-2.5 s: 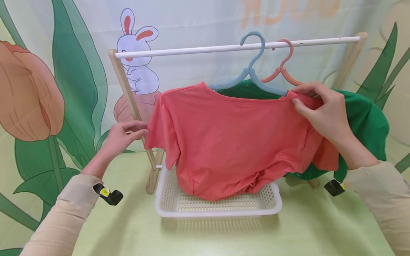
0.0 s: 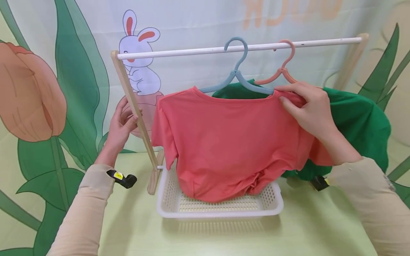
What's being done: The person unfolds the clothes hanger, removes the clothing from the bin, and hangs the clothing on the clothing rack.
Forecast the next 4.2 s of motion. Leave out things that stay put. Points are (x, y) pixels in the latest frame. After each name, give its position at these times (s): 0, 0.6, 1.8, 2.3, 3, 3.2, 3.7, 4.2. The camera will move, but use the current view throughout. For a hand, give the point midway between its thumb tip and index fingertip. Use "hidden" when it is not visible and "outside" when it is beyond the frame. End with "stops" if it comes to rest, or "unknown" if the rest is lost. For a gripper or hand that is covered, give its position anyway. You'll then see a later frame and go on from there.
coral red T-shirt: (231, 141) (224, 136) (231, 140) (231, 140) (234, 137) (235, 136) (235, 136) (234, 133)
blue plastic hanger: (236, 73) (226, 68) (224, 74) stops
right hand: (272, 96) (260, 88) (214, 122) (190, 155) (198, 182) (199, 178) (199, 166) (203, 137)

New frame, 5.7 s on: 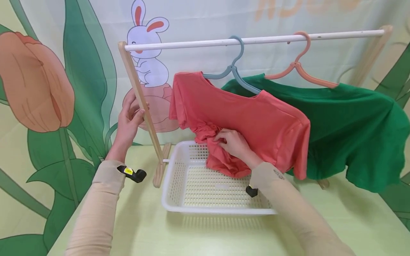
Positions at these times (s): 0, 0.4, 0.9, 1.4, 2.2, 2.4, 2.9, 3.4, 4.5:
right hand: (214, 140) (218, 120) (211, 134) (214, 142) (221, 130) (221, 131) (227, 136) (235, 133) (214, 136)

